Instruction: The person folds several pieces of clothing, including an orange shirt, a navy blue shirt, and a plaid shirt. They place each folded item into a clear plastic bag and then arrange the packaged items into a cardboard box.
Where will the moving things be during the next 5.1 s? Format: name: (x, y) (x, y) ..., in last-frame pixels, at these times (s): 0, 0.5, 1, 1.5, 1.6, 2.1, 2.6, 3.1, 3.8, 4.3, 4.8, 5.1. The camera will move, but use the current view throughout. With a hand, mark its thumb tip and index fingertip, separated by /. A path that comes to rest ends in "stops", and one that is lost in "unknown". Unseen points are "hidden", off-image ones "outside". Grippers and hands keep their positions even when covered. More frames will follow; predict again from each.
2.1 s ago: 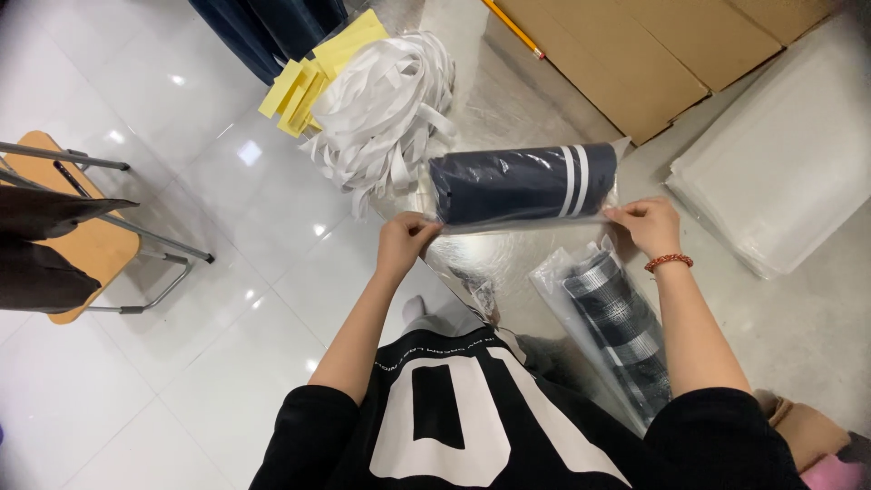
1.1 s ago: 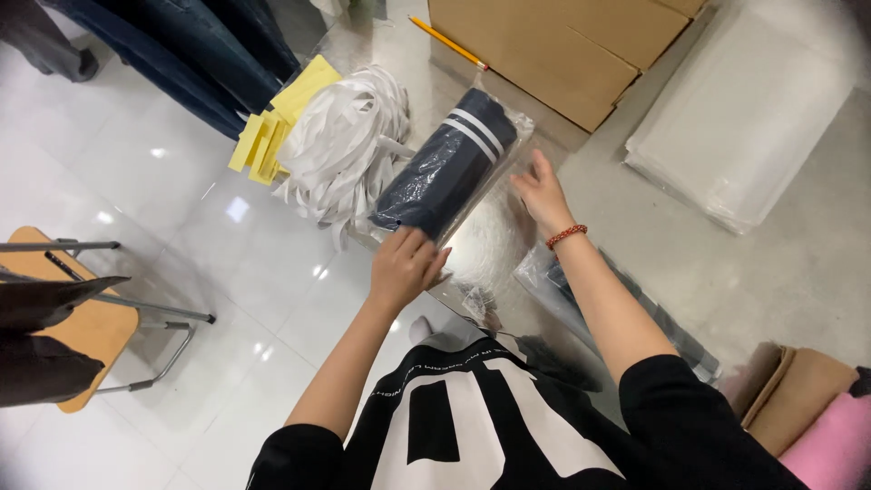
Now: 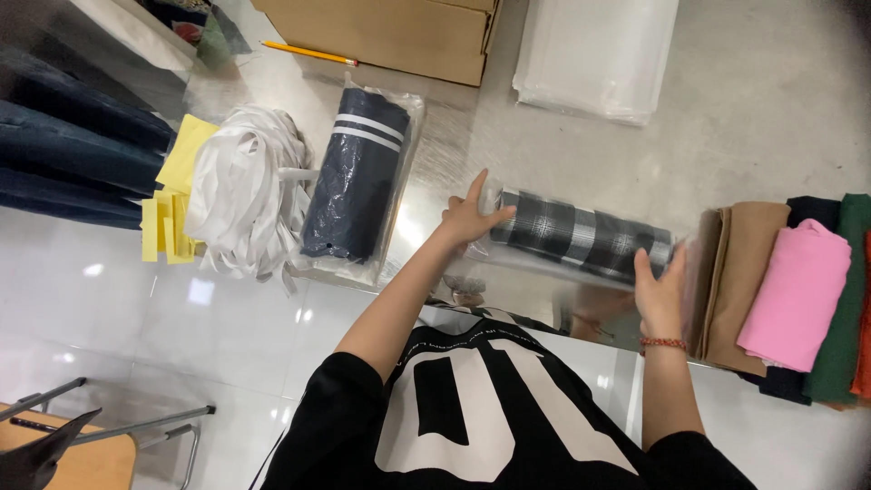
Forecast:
bagged plaid shirt: (582, 237) (440, 189) (417, 181) (429, 170) (426, 170) (443, 151) stops
clear plastic bag: hidden hidden hidden hidden hidden hidden hidden (605, 23) (625, 87) (596, 170) (613, 182) (613, 182)
clear plastic bag: hidden hidden hidden hidden hidden hidden hidden hidden (563, 109) (522, 124) (740, 136) (824, 43)
left hand: (516, 210)/(481, 174) (420, 271)/(409, 268) (424, 273)/(410, 286) (449, 248)/(449, 210) (445, 247)/(442, 210) (499, 195)/(499, 170) (543, 107)/(528, 85) (537, 87)/(517, 77) (553, 176)/(541, 182) (540, 163)/(525, 159) (753, 62)/(729, 80) (777, 44)/(739, 19)
right hand: (634, 247)/(679, 245) (463, 149)/(494, 115) (440, 160)/(474, 124) (448, 216)/(456, 186) (440, 212)/(449, 182) (547, 201)/(548, 185) (657, 116)/(655, 109) (631, 93)/(642, 93) (677, 134)/(670, 140) (625, 225)/(618, 224) (654, 252)/(657, 243) (674, 240)/(676, 236)

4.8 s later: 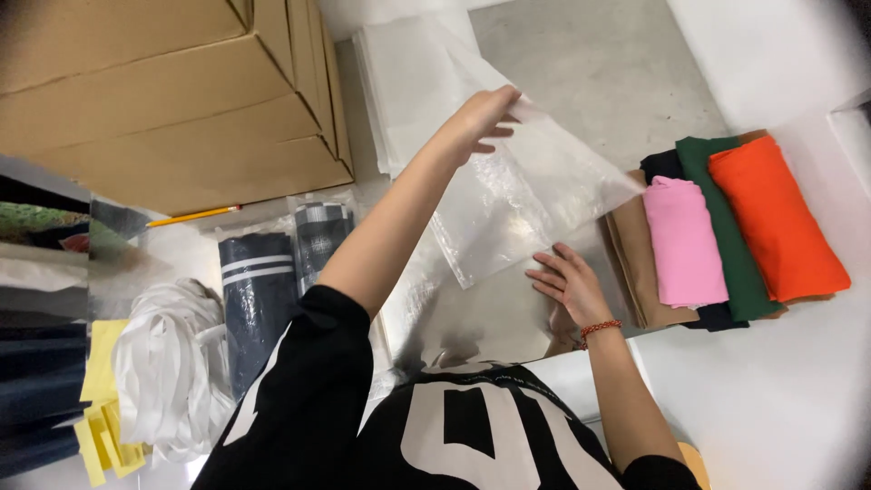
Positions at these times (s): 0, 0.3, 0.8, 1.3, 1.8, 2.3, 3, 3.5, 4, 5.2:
clear plastic bag: (493, 211) (493, 211) (475, 161) (508, 192) (508, 232) (508, 235) (512, 248) (512, 253) stops
clear plastic bag: (544, 150) (572, 53) (525, 148) stops
rolled pink shirt: (685, 242) (685, 242) (685, 242) (685, 242) (685, 242) (685, 242) (685, 242) (685, 242) (672, 246) (727, 249)
left hand: (521, 92)/(523, 105) (546, 63)/(517, 51) (406, 151)/(389, 134) (423, 238)/(426, 227) (464, 325)/(465, 309) (457, 318)/(456, 315) (462, 327)/(464, 326) (479, 331)/(504, 331) (467, 344)/(487, 318) (481, 319)/(491, 292)
right hand: (552, 256)/(556, 244) (561, 240)/(567, 232) (544, 230)/(552, 216) (584, 262)/(591, 248) (520, 333)/(523, 313) (465, 349)/(462, 330) (474, 263)/(479, 217) (488, 289)/(481, 257) (694, 233)/(717, 220) (717, 261)/(748, 247)

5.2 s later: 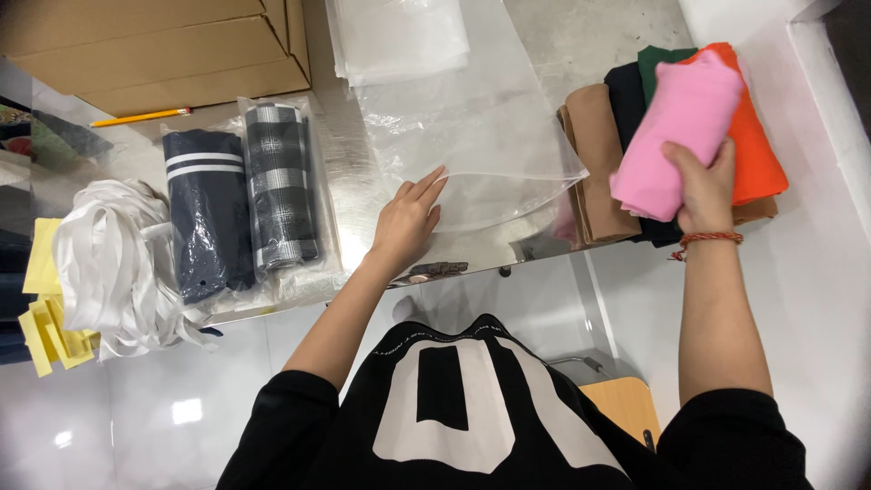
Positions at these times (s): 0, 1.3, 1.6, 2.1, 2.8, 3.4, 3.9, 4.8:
clear plastic bag: (463, 136) (459, 129) (444, 150) (442, 167) (437, 186) (412, 170) (405, 178) (467, 211)
rolled pink shirt: (678, 136) (463, 200) (473, 139) (445, 132) (449, 150) (412, 135) (399, 89) (495, 126)
left hand: (433, 208)/(444, 180) (428, 239)/(444, 219) (426, 250)/(453, 235) (384, 221)/(349, 194) (374, 245)/(352, 187) (355, 249)/(343, 194) (347, 256)/(327, 212) (395, 238)/(393, 202)
right hand: (666, 146)/(697, 135) (456, 203)/(478, 202) (457, 141)/(480, 152) (513, 210)/(551, 196) (439, 187)/(445, 137) (407, 173)/(404, 130) (399, 125)/(396, 77) (463, 186)/(471, 158)

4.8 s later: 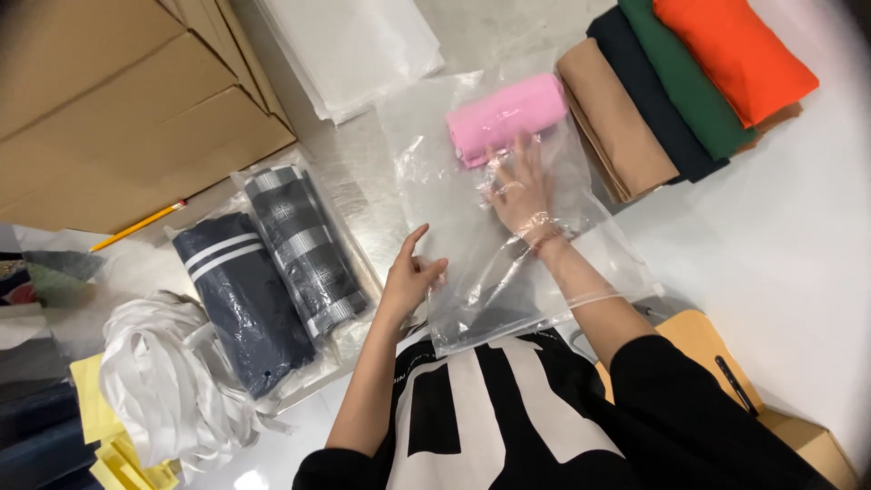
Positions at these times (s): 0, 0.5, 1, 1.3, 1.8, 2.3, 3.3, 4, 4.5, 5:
clear plastic bag: (506, 211) (498, 200) (480, 192) (463, 199) (465, 194) (465, 186) (474, 178) (476, 177) (479, 186) (485, 194)
rolled pink shirt: (506, 118) (483, 93) (475, 91) (475, 91) (477, 91) (471, 98) stops
left hand: (449, 264)/(431, 228) (437, 263)/(420, 235) (436, 226)/(442, 206) (383, 219)/(387, 198) (468, 194)/(446, 162) (455, 132)/(423, 97) (413, 138)/(386, 116) (445, 223)/(428, 194) (447, 260)/(442, 229) (460, 276)/(457, 246)
right hand: (489, 187)/(488, 157) (468, 160)/(476, 120) (551, 262)/(565, 220) (590, 258)/(574, 272) (469, 129)/(478, 83) (454, 157)/(458, 124) (483, 161)/(495, 131) (567, 225)/(602, 199) (582, 251)/(605, 231) (459, 301)/(456, 299)

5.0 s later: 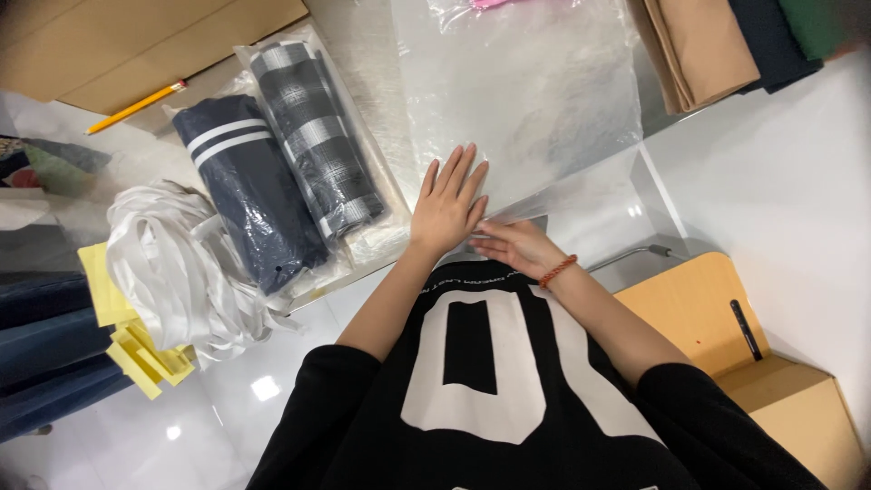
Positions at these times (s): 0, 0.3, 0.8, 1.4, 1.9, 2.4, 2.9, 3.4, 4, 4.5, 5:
clear plastic bag: (524, 102) (518, 105) (505, 96) (514, 95) (517, 92) (520, 76) outside (506, 81) stops
rolled pink shirt: (497, 4) (497, 4) (497, 4) (497, 4) outside outside outside (535, 26) stops
left hand: (486, 197)/(486, 162) (490, 203)/(488, 168) (484, 202)/(480, 167) (422, 118)/(399, 101) (418, 99)/(414, 103) (384, 52)/(394, 59) outside (390, 108)/(384, 105) (485, 124)/(474, 85) (481, 123)/(467, 87) (415, 119)/(396, 86)
right hand: (482, 224)/(479, 223) (531, 211)/(527, 214) (657, 182)/(651, 188) (643, 128)/(668, 108) (644, 47)/(632, 69) outside/(644, 20) outside (611, 142)/(619, 142) (522, 113)/(546, 68) (507, 124)/(513, 90) (600, 121)/(630, 99)

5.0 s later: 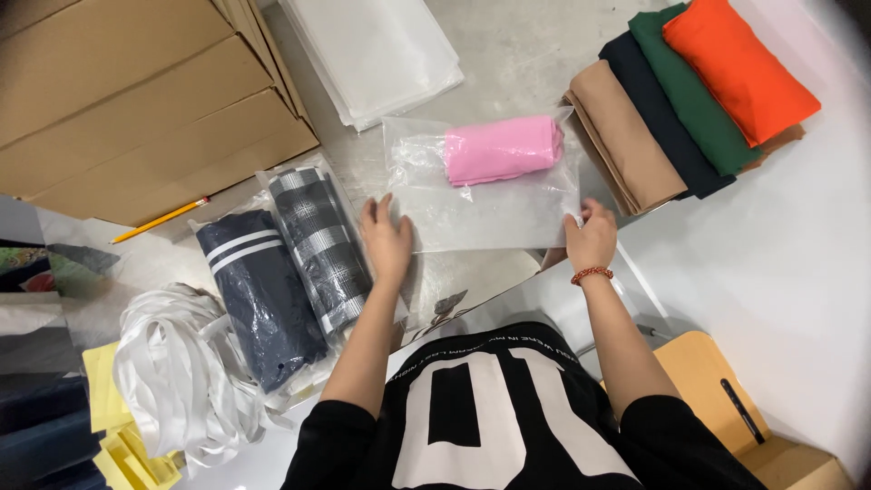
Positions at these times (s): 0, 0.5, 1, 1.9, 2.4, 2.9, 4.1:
clear plastic bag: (483, 184) (480, 204) (497, 229) stops
rolled pink shirt: (504, 150) (499, 166) (496, 184) stops
cardboard box: hidden hidden hidden hidden hidden outside (470, 46)
left hand: (406, 219)/(390, 194) (399, 253)/(378, 234) (272, 156)/(222, 122) unknown
right hand: (564, 217)/(585, 200) (572, 225)/(581, 230) (449, 129)/(445, 79) outside outside outside outside/(568, 26)

